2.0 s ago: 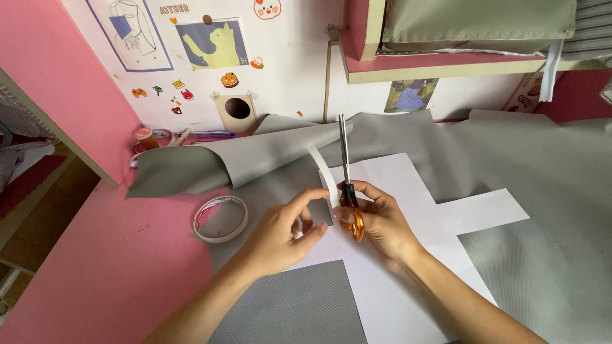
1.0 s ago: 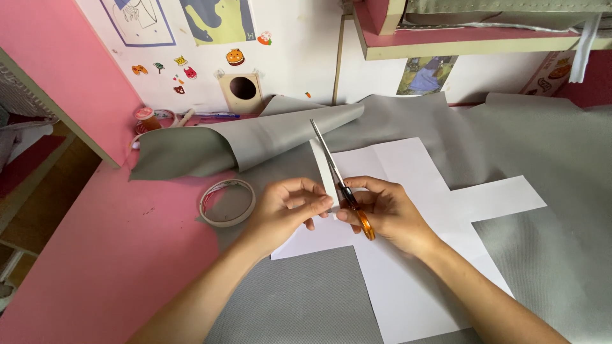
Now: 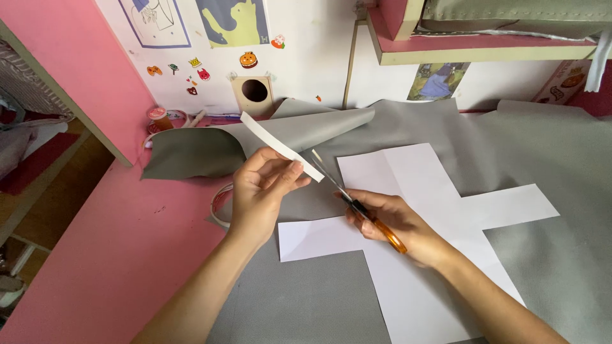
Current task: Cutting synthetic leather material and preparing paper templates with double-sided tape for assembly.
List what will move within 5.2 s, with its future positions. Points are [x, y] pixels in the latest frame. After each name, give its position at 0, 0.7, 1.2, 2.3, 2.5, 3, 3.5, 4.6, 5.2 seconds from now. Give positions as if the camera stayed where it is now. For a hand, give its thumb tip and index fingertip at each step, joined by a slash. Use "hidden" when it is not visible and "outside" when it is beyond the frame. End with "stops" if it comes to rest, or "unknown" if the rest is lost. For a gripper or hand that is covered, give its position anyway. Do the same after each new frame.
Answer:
orange-handled scissors: [351, 200] [340, 200] [338, 201] [335, 203] [337, 203] [341, 204] [351, 199] [369, 175] [365, 178]
white strip of double-sided tape: [281, 148] [287, 147] [287, 148] [287, 149] [289, 153] [289, 159] [253, 138] [306, 156] [306, 158]
left hand: [299, 165]/[295, 162] [301, 165]/[276, 137] [300, 165]/[277, 136] [296, 165]/[279, 142] [295, 166]/[277, 144] [297, 171]/[277, 155] [270, 154]/[241, 140] [305, 181]/[301, 157] [307, 189]/[310, 165]
right hand: [358, 223]/[336, 198] [347, 232]/[335, 198] [343, 234]/[335, 202] [338, 232]/[331, 203] [340, 230]/[329, 204] [342, 229]/[325, 204] [358, 219]/[330, 198] [354, 219]/[361, 182] [354, 215]/[354, 178]

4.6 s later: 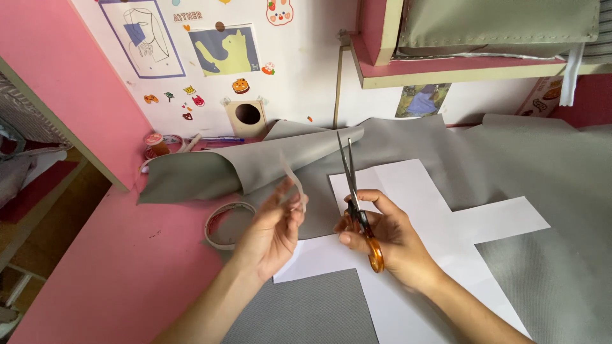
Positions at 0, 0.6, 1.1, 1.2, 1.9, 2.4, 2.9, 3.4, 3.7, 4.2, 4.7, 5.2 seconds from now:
orange-handled scissors: [354, 197] [350, 200] [365, 192] [368, 192] [365, 194] [367, 194] [350, 200] [330, 229] stops
white strip of double-sided tape: [295, 180] [292, 182] [327, 200] [327, 198] [319, 202] [315, 200] [282, 181] [259, 162] [280, 173] [293, 181] stops
left hand: [293, 204]/[290, 180] [294, 213]/[296, 190] [327, 218]/[307, 193] [329, 219]/[307, 194] [327, 217]/[325, 212] [324, 213]/[322, 211] [294, 192]/[290, 190] [272, 177]/[268, 176] [288, 187]/[289, 186] [298, 194]/[301, 194] [301, 198]/[302, 199] [297, 194]/[300, 199]
right hand: [341, 240]/[347, 204] [341, 237]/[341, 200] [343, 230]/[349, 192] [343, 230]/[350, 194] [342, 230]/[349, 204] [341, 228]/[349, 202] [347, 225]/[347, 235] [330, 255]/[338, 263] [325, 258]/[322, 247] [323, 259]/[318, 235] [319, 261]/[315, 235] [318, 258]/[315, 240]

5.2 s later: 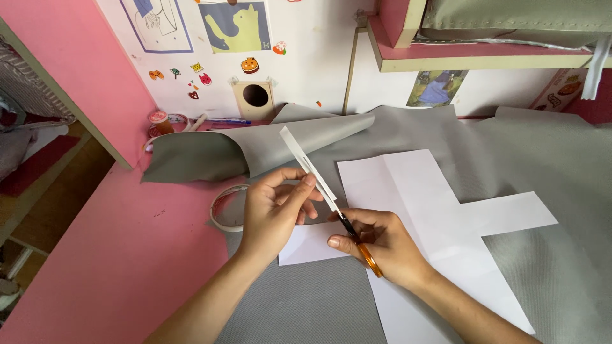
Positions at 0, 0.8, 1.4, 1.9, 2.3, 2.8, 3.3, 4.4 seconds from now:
orange-handled scissors: [339, 212] [340, 216] [347, 214] [356, 202] [357, 200] [356, 198] [348, 207] [343, 207]
white strip of double-sided tape: [308, 165] [312, 167] [302, 177] [281, 161] [268, 162] [284, 159] [266, 140] [276, 147]
left hand: [312, 176]/[314, 182] [317, 184]/[317, 189] [313, 191]/[316, 192] [275, 162]/[282, 169] [256, 159]/[267, 179] [263, 171]/[271, 152] [338, 199]/[284, 139] [319, 193]/[287, 164]
right hand: [329, 242]/[326, 224] [328, 252]/[335, 233] [324, 265]/[345, 228] [339, 239]/[368, 194] [350, 226]/[368, 186] [352, 225]/[365, 185] [368, 236]/[359, 192] [360, 235]/[355, 193]

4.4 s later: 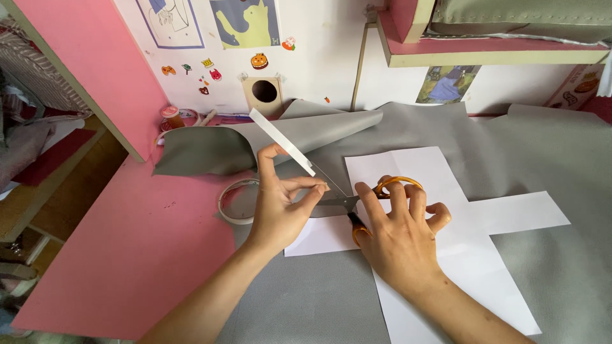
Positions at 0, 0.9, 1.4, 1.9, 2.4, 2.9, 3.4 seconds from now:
orange-handled scissors: [348, 203] [350, 201] [359, 190] [369, 180] [379, 177] [365, 184] [398, 172]
white strip of double-sided tape: [282, 141] [285, 136] [277, 131] [285, 137] [172, 206] [176, 226] [360, 184]
left hand: [323, 187]/[293, 159] [329, 187]/[300, 149] [314, 174]/[284, 141] [310, 173]/[287, 139] outside/[187, 216] [172, 254]/[184, 233] [345, 217]/[353, 204]
right hand: [365, 231]/[360, 188] [365, 229]/[361, 188] [362, 217]/[370, 179] [374, 216]/[382, 169] [383, 217]/[394, 170] [363, 226]/[372, 179] [362, 213]/[375, 182]

